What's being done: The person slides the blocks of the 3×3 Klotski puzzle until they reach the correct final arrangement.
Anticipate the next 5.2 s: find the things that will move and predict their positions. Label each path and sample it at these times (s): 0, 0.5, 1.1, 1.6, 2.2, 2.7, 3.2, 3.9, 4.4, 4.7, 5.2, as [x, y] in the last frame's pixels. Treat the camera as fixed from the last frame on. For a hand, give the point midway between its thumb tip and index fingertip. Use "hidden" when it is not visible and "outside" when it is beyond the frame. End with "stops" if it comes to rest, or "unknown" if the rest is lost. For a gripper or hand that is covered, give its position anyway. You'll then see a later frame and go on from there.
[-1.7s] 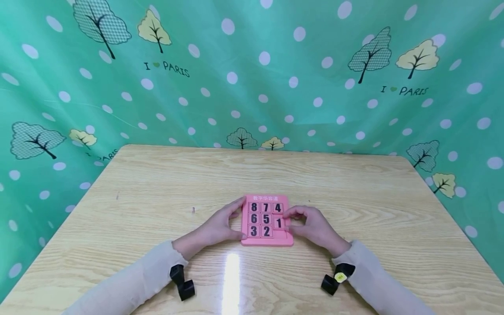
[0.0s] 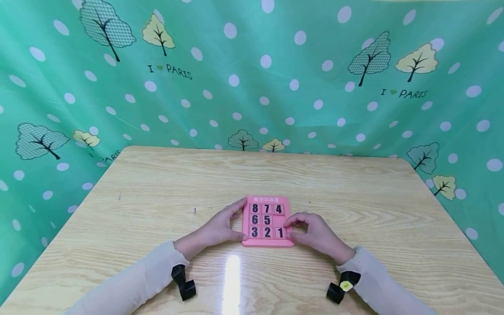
pink number 4 tile: [279, 209] [279, 209] [278, 209] [279, 208] [279, 211] [279, 214] [279, 219] stops
right hand: [283, 233] [283, 216] [281, 212] [281, 211] [281, 213] [281, 216] [283, 221] [280, 218] [271, 211] [266, 208] [260, 208]

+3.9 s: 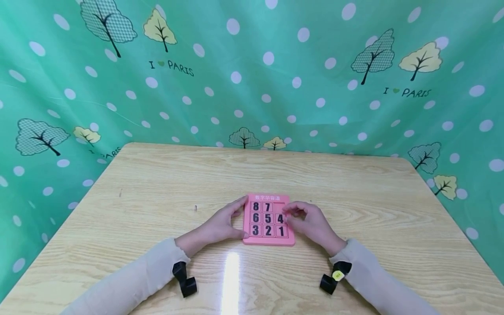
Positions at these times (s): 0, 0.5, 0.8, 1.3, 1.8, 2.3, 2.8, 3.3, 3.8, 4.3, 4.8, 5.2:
pink number 7 tile: [267, 207] [267, 207] [267, 207] [268, 206] [268, 207] [268, 207] [268, 206] [271, 207] [278, 206] stops
right hand: [282, 217] [272, 209] [267, 206] [261, 206] [260, 207] [259, 207] [259, 206] [263, 208] [269, 208] [271, 208] [269, 207] [261, 208]

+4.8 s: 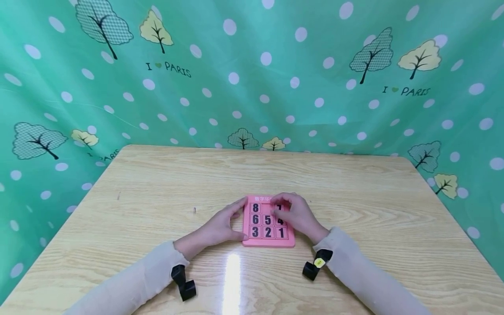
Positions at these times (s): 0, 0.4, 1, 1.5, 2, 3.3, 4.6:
pink number 8 tile: [255, 207] [255, 207] [255, 207] [255, 207] [256, 207] [265, 207] [267, 208]
right hand: [269, 208] [260, 209] [251, 207] [247, 208] [246, 207] [256, 209] [261, 211]

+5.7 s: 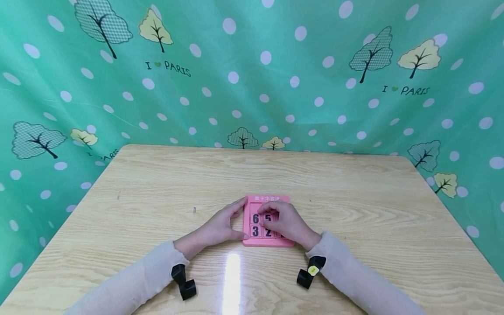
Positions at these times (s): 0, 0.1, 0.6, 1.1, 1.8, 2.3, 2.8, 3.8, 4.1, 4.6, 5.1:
pink number 6 tile: [256, 219] [256, 219] [256, 218] [255, 216] [255, 210] stops
right hand: [256, 220] [256, 220] [256, 219] [256, 217] [256, 211] [256, 209] [256, 208] [256, 221] [258, 227] [257, 233] [257, 233]

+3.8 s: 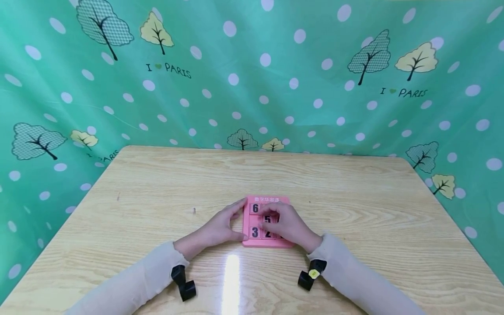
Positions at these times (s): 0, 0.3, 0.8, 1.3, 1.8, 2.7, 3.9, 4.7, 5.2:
pink number 3 tile: [255, 232] [255, 232] [255, 232] [254, 232] [255, 224] [255, 220] stops
right hand: [256, 222] [258, 228] [257, 234] [257, 234] [256, 226] [257, 221] [272, 234] [268, 235] [265, 235]

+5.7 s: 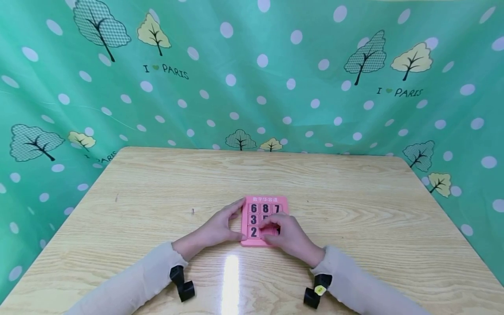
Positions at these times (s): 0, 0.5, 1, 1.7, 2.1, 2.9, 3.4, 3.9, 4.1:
pink number 1 tile: [279, 231] [279, 231] [279, 231] [280, 233] [277, 233] [266, 233] stops
right hand: [257, 235] [260, 233] [277, 234] [283, 235] [280, 236] [269, 235] [279, 225] stops

